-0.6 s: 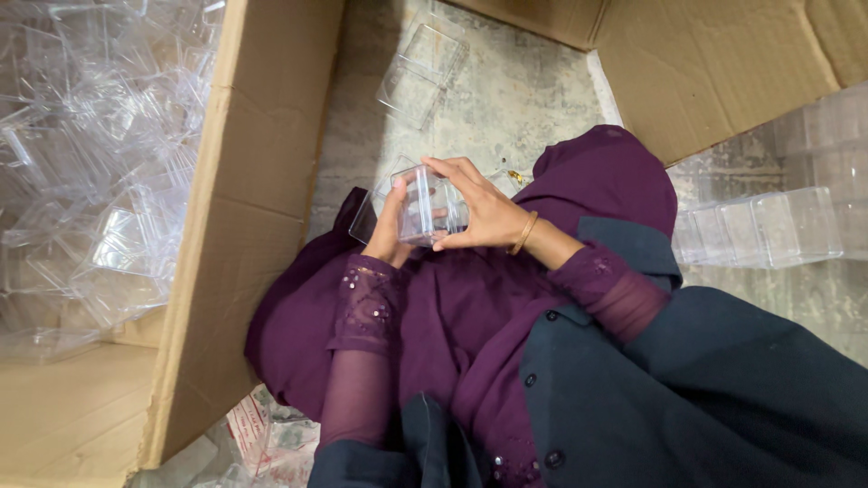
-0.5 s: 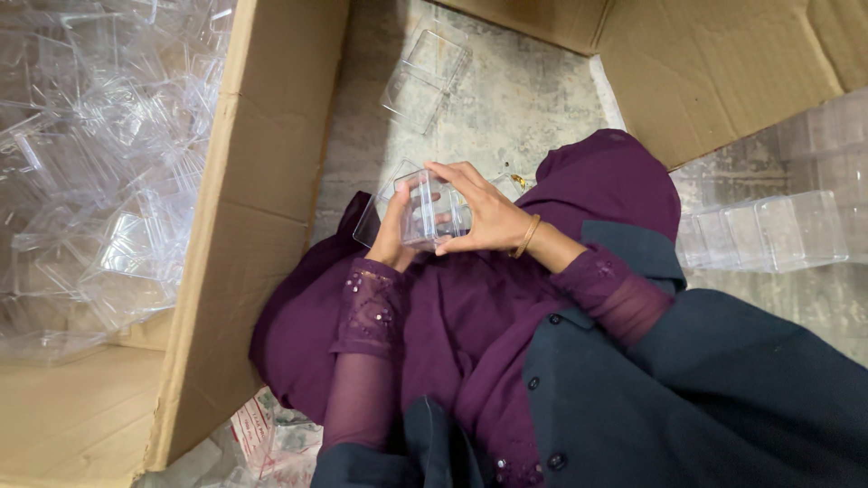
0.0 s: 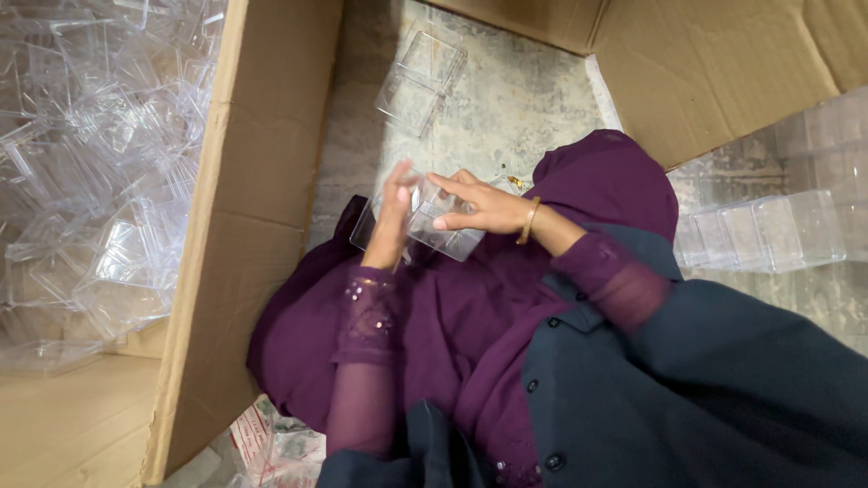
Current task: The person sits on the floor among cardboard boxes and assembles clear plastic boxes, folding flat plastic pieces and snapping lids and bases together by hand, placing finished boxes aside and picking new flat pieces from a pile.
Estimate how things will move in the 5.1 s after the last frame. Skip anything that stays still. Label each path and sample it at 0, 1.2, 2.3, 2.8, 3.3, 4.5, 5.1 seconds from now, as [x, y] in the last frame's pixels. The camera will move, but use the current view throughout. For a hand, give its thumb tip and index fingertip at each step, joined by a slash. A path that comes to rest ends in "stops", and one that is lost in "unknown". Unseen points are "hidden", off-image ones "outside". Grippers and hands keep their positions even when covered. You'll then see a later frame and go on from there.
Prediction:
clear plastic box with lid: [442, 217] [431, 203] [432, 209] [546, 230] [820, 214] [836, 230] [836, 230]
left hand: [407, 193]/[417, 173] [393, 185]/[406, 169] [395, 186]/[407, 177] [342, 225]/[336, 195] [350, 237]/[339, 202] [313, 286]/[269, 229] [261, 263]/[196, 210]
right hand: [440, 229]/[429, 181] [457, 183]/[438, 182] [446, 239]/[443, 190] [553, 265]/[568, 194] [770, 236]/[850, 197] [500, 184]/[503, 132] [404, 140]/[401, 86]

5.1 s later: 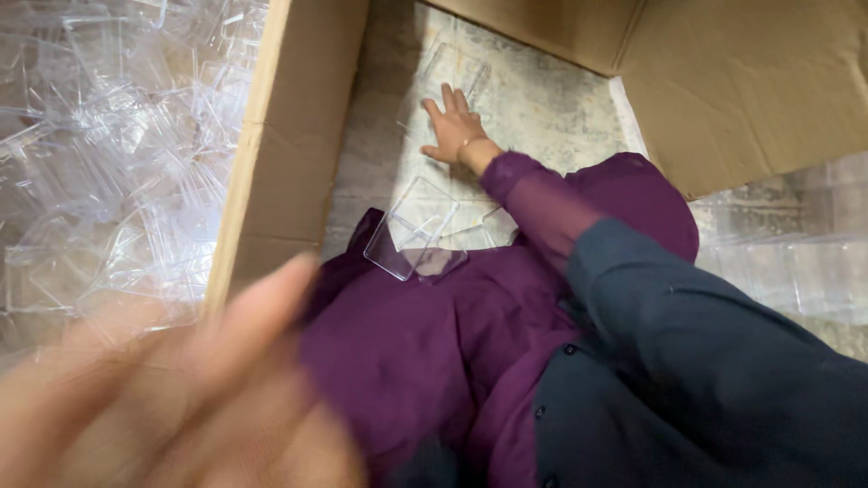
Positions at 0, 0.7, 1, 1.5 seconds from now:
clear plastic box half: [434, 111] [477, 103] [433, 206] [319, 265]
left hand: [315, 315]/[256, 264] [368, 188]/[358, 174] [411, 205]/[393, 181] [293, 281]/[281, 249]
right hand: [419, 151]/[418, 96] [493, 99]/[482, 108] [467, 177]/[449, 192] [507, 210]/[511, 180]

